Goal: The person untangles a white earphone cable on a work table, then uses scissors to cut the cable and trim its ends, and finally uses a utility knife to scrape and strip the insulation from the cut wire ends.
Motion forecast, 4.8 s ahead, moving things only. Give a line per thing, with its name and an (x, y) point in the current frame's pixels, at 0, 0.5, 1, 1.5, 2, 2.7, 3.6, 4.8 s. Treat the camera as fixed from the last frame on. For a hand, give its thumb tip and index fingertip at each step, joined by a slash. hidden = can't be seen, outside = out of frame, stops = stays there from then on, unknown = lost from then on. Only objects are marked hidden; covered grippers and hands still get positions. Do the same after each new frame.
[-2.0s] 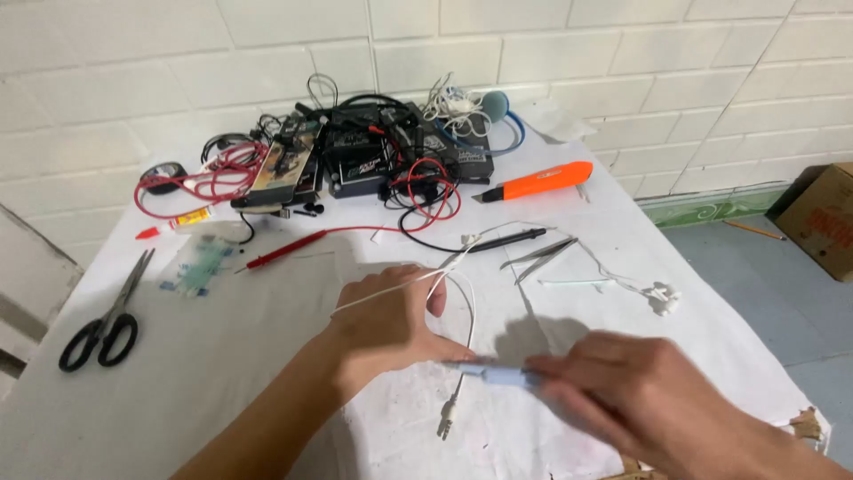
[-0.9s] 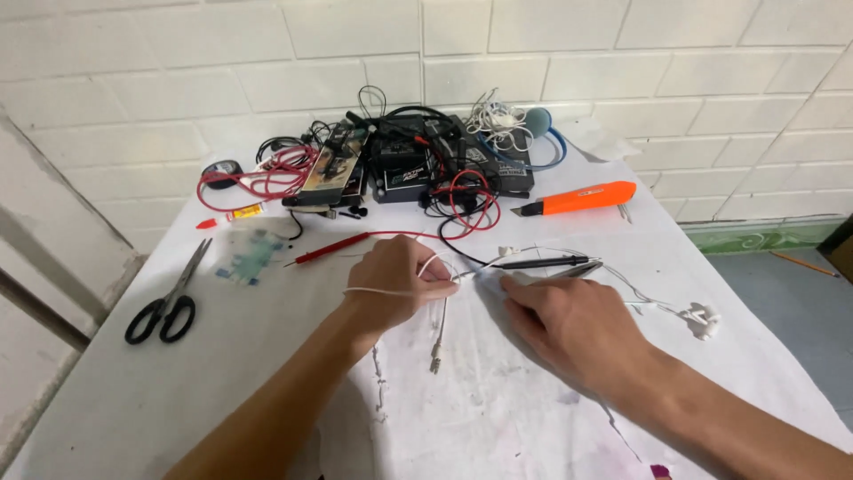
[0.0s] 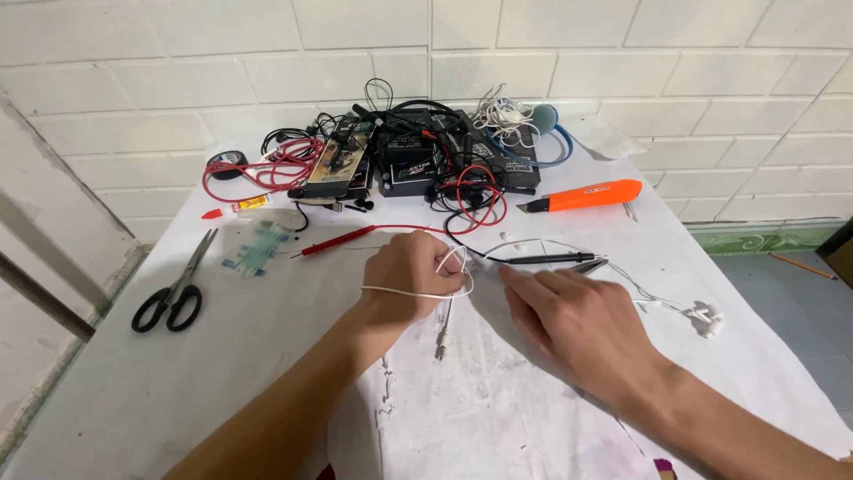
white earphone cable: (460, 269) (440, 255) (460, 262) (495, 295) (477, 297) (488, 326) (481, 284) (503, 266)
light blue utility knife: (511, 298) (518, 358) (513, 367) stops
left hand: (457, 281)/(455, 285) (439, 262)/(432, 260) (463, 274)/(460, 269) (500, 296)/(498, 294) (497, 270)/(495, 272) (497, 313)/(490, 298) (457, 289)/(480, 288) (424, 168)/(434, 153)
right hand: (518, 295)/(503, 273) (523, 379)/(491, 358) (537, 296)/(527, 234) (527, 320)/(516, 289) (513, 383)/(511, 362) (517, 379)/(519, 368) (531, 292)/(531, 284) (695, 322)/(691, 307)

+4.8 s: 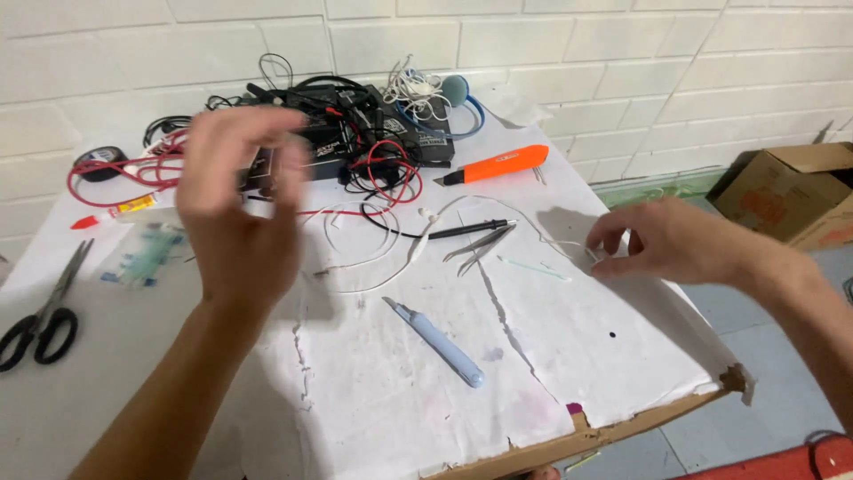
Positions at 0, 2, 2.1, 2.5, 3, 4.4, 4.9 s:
white earphone cable: (424, 243) (336, 323) (336, 323) (341, 345) (324, 347) (328, 282) (341, 266)
light blue utility knife: (439, 343) (439, 343) (439, 343) (468, 329) (345, 366) (519, 334) (519, 334)
right hand: (595, 273)/(592, 259) (565, 431)/(545, 377) (478, 395)/(474, 329) (486, 355)/(468, 313) (373, 399)/(345, 358) (388, 262)/(381, 251) (353, 272)/(362, 280)

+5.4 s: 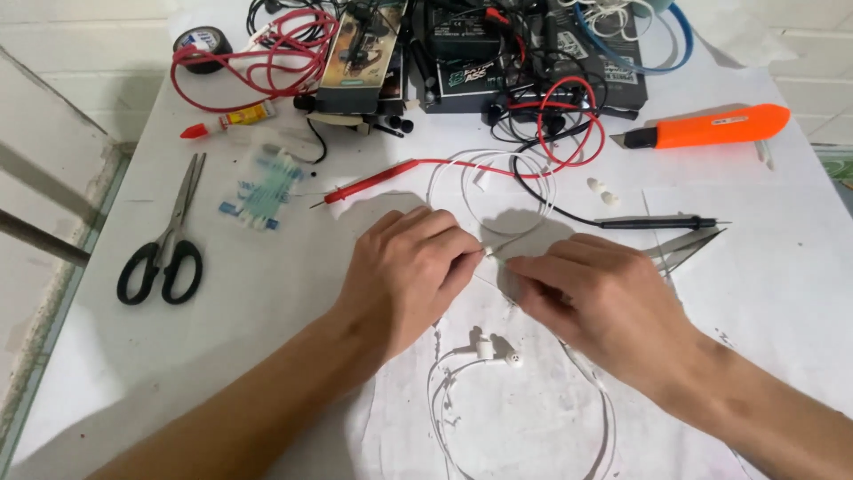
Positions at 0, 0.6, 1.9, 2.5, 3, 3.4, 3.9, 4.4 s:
white earphone cable: (490, 253) (489, 252) (497, 228) (522, 229) (436, 197) (474, 266) (478, 263) (479, 257)
black-handled scissors: (169, 240) (169, 240) (169, 240) (169, 240) (169, 240) (175, 193) (357, 184) (608, 171)
left hand: (475, 243)/(466, 258) (477, 245)/(466, 255) (477, 229)/(472, 231) (511, 248)/(501, 194) (412, 153)/(425, 152) (443, 182)/(445, 154) (449, 195)/(462, 187) (445, 201)/(468, 186)
right hand: (518, 280)/(513, 271) (511, 275)/(514, 272) (530, 265)/(536, 230) (552, 246)/(537, 235) (234, 163)/(240, 149) (136, 257)/(146, 246) (65, 15)/(50, 43) (603, 166)/(538, 177)

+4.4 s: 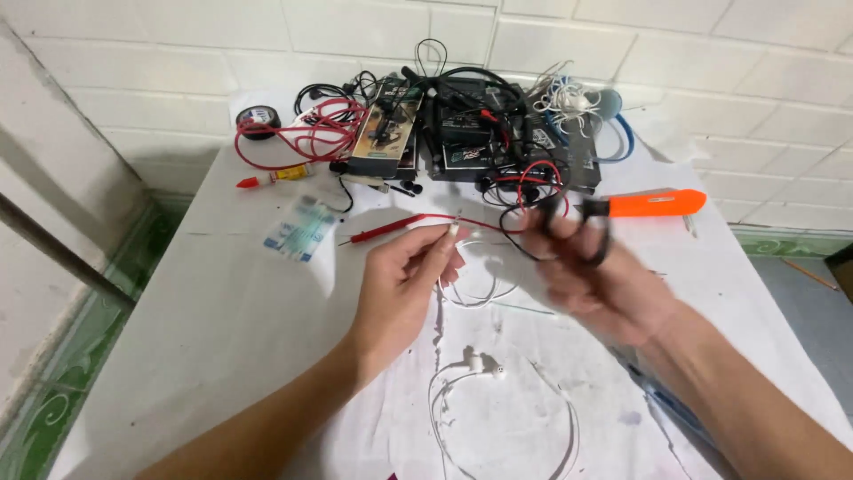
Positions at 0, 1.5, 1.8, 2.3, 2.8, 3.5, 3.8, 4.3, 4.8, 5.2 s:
white earphone cable: (473, 287) (466, 298) (466, 299) (475, 299) (464, 299) stops
black-handled scissors: (566, 227) (510, 270) (512, 269) (550, 234) (512, 273) stops
left hand: (450, 241)/(466, 233) (448, 261)/(460, 271) (448, 262)/(461, 273) (454, 265)/(468, 256) (442, 257)/(454, 280) (442, 259)/(458, 262) (442, 260)/(456, 265) (440, 257)/(453, 263) (440, 260)/(447, 284) (439, 261)/(449, 278)
right hand: (559, 222)/(517, 230) (512, 291)/(569, 297) (527, 288)/(572, 301) (537, 266)/(573, 280) (510, 300)/(574, 303) (517, 293)/(578, 305) (510, 302)/(578, 310) (521, 287)/(579, 306) (510, 299)/(577, 305) (509, 300)/(579, 307)

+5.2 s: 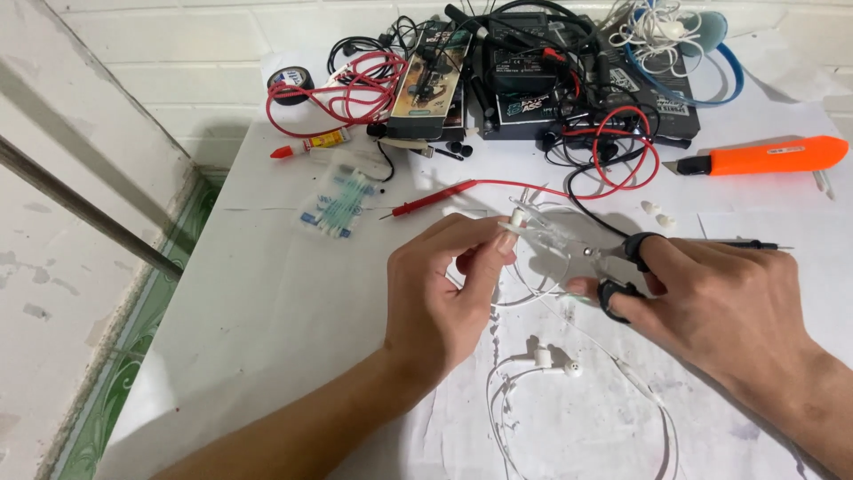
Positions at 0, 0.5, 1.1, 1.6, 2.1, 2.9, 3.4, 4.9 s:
black-handled scissors: (588, 252) (585, 249) (596, 245) (598, 245) (595, 255) (601, 243) (599, 254) (606, 253)
left hand: (501, 236)/(513, 257) (503, 234)/(511, 245) (503, 235)/(518, 233) stops
right hand: (580, 281)/(674, 291) (591, 269)/(670, 289) (605, 271)/(687, 287) (606, 268)/(685, 285) (593, 286)/(682, 289) (626, 274)/(693, 287) (588, 283)/(687, 288) (596, 272)/(691, 286)

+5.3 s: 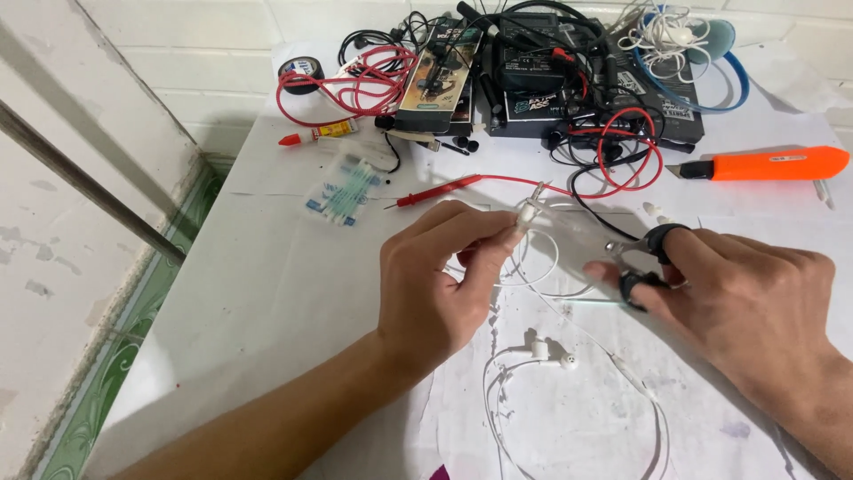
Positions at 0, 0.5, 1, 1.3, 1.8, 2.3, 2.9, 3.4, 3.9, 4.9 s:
right hand: (597, 266)/(697, 288) (606, 258)/(697, 287) (624, 244)/(703, 286) (605, 256)/(696, 285) (610, 259)/(704, 287) (595, 258)/(694, 288) (605, 258)/(699, 287) (589, 282)/(696, 287) (594, 273)/(694, 291) (590, 281)/(689, 300)

